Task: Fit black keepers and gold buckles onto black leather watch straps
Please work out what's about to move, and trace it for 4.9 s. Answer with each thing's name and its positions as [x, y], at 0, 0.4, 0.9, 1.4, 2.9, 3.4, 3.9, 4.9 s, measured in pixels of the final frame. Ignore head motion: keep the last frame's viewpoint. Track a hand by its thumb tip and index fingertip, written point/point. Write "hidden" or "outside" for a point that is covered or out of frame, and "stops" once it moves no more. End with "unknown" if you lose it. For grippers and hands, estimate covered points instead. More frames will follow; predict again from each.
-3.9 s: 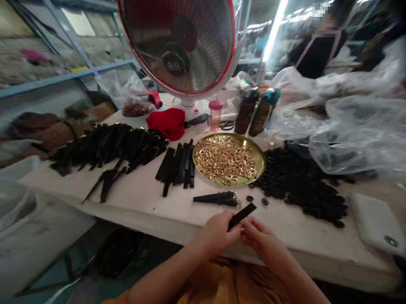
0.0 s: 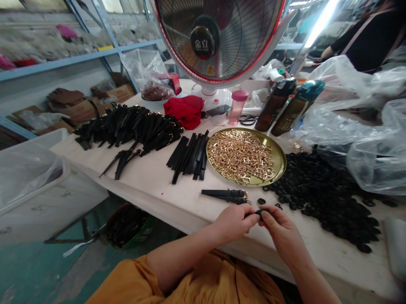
black leather watch strap: [254, 215] [257, 220] [247, 227] [247, 229] [242, 212] [225, 190] [225, 190] hidden
gold buckle: hidden hidden [256, 224] [266, 228] hidden hidden hidden hidden
left hand: [257, 218]/[256, 222] [251, 222]/[248, 214] [251, 233]/[244, 224] [248, 242]/[245, 221] [244, 217]/[237, 221] [209, 168]/[206, 167] [192, 147]/[191, 149] [220, 186]/[219, 179]
right hand: [262, 213]/[261, 209] [275, 216]/[264, 218] [258, 226]/[252, 228] [253, 226]/[255, 222] [251, 213]/[248, 209] [259, 216]/[259, 204] [258, 214]/[256, 206] [296, 209]/[296, 204]

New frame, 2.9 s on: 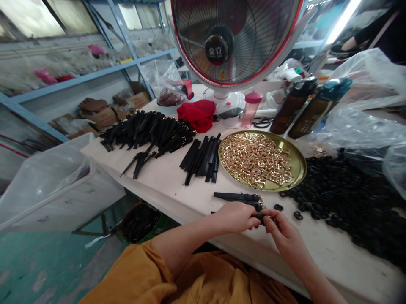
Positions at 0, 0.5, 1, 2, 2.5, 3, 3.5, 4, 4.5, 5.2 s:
black leather watch strap: [257, 217] [238, 194] [238, 194] hidden hidden hidden hidden hidden hidden hidden
black leather watch strap: hidden hidden hidden [231, 188] [268, 241] [262, 243] [272, 227] [262, 237] [261, 240] [259, 210]
black keeper loop: hidden hidden hidden [315, 214] [314, 209] [303, 220] [292, 227] [280, 234] [275, 238] [268, 208]
left hand: [259, 222]/[251, 226] [221, 170]/[218, 169] [205, 150]/[203, 151] [234, 189]/[234, 181] [275, 221]/[277, 222] [272, 233]/[283, 230] [269, 228]/[274, 223] [264, 239]/[265, 249] [260, 244]/[262, 255] [258, 215]/[259, 217]
right hand: [267, 219]/[263, 215] [276, 222]/[276, 210] [274, 221]/[272, 212] [319, 218]/[319, 213] [316, 207]/[320, 211] [306, 223]/[306, 214] [293, 227]/[293, 221] [283, 233]/[281, 227] [277, 237]/[274, 231] [276, 212]/[277, 197]

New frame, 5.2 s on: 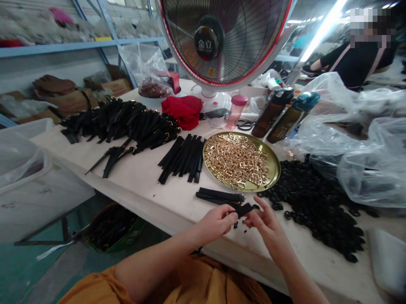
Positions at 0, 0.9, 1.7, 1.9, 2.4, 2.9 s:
black leather watch strap: [239, 211] [235, 209] [235, 217] [237, 218] [239, 223] [246, 228]
gold buckle: hidden [254, 179] [252, 212] [253, 213] [257, 223] [241, 227]
left hand: [238, 216]/[238, 218] [231, 217]/[231, 219] [234, 221]/[237, 222] [235, 223]/[240, 222] [237, 227]/[241, 227] [246, 232]/[243, 235]
right hand: [253, 212]/[255, 198] [252, 178]/[255, 178] [253, 213]/[249, 204] [255, 215]/[252, 204] [260, 222]/[254, 208] [246, 233]/[241, 223]

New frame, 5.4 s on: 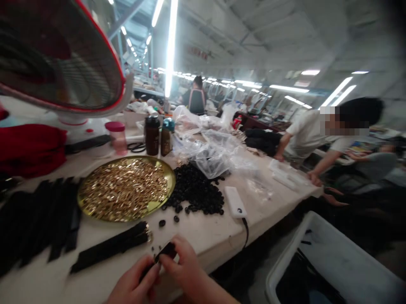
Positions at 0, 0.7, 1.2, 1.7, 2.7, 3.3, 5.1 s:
black leather watch strap: [164, 255] [158, 256] [164, 248] [167, 259] [162, 274] [164, 272] hidden
bunch of black straps with gold buckles: [113, 247] [113, 247] [113, 247] [113, 247] [113, 247] [113, 247] [132, 245]
gold buckle: [156, 258] hidden hidden hidden [173, 262] [181, 256] hidden
black keeper loop: hidden hidden [188, 226] [173, 254] hidden hidden hidden
left hand: [164, 265]/[159, 279] [160, 262]/[161, 269] [165, 254]/[167, 261] [168, 263]/[172, 268] [164, 280]/[159, 266] [162, 290]/[165, 272] [122, 247]/[128, 241]
right hand: [167, 258]/[169, 259] [194, 225]/[194, 224] [189, 224]/[188, 229] [174, 249]/[174, 245] [168, 263]/[166, 269] [172, 261]/[177, 253] unknown

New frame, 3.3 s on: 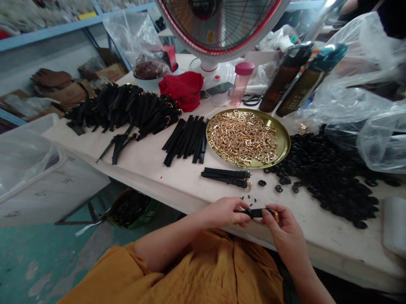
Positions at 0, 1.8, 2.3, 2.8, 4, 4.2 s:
bunch of black straps with gold buckles: [226, 177] [233, 178] [127, 146] [129, 150] stops
left hand: [252, 223]/[252, 213] [224, 175]/[226, 174] [135, 153]/[131, 146] [208, 146]/[201, 143] [201, 142]/[198, 137] [201, 141]/[197, 137]

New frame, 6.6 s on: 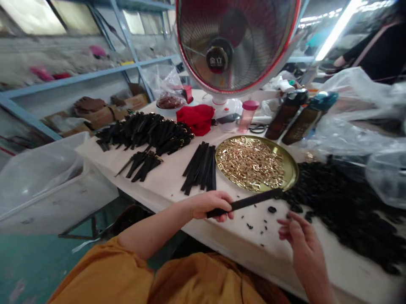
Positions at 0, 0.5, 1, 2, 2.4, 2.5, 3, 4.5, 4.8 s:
black leather watch strap: [244, 203] [257, 249] [243, 245] [256, 226] [256, 225] [257, 224] [260, 228] [261, 231] [257, 210]
black keeper loop: hidden hidden hidden [274, 219] [276, 219] [274, 219] [273, 222] [268, 232] hidden
left hand: [229, 207]/[231, 204] [261, 253]/[274, 255] [266, 236]/[268, 243] [257, 231]/[258, 239] [256, 228]/[261, 235] [257, 229]/[262, 236] [259, 231]/[261, 239] [261, 234]/[261, 231] [256, 210]/[257, 217]
right hand: [293, 225]/[289, 216] [295, 230]/[286, 226] [290, 232]/[285, 227] [278, 221]/[277, 220] [281, 220]/[278, 216] [280, 219]/[277, 216] [278, 221]/[276, 223] [271, 230]/[267, 226] [266, 211]/[264, 207]

